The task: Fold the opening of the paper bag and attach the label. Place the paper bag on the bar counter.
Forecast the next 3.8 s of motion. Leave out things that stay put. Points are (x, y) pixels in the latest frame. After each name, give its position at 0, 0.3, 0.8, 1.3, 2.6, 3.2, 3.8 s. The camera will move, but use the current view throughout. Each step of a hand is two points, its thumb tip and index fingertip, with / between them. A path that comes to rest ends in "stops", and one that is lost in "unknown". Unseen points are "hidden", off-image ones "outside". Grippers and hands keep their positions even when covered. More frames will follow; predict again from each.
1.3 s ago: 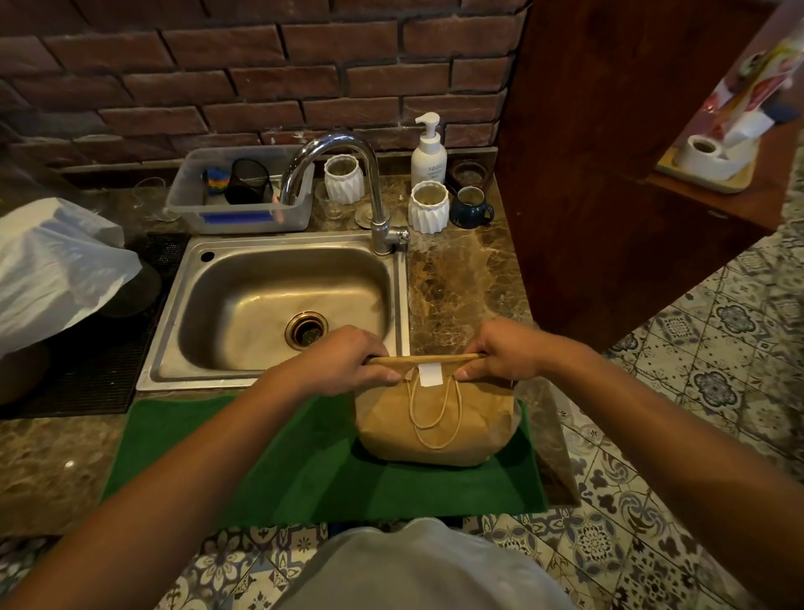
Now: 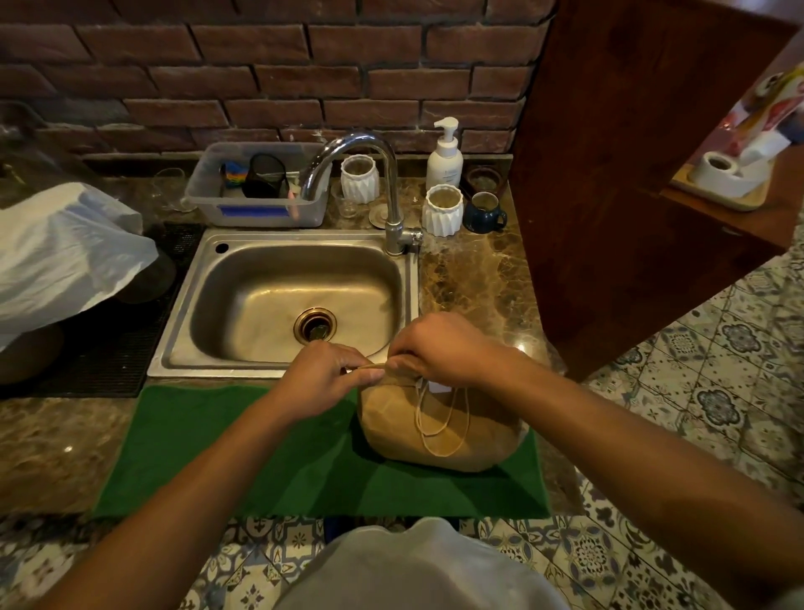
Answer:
brown paper bag with white label: (441, 418) (438, 417) (436, 417) (526, 471) hidden hidden hidden
left hand: (386, 371)/(378, 384) (384, 370)/(378, 380) (382, 365)/(377, 375) (500, 361)/(506, 375) unknown
right hand: (386, 360)/(390, 362) (399, 360)/(403, 363) (513, 372)/(514, 372) (647, 496)/(633, 499) unknown

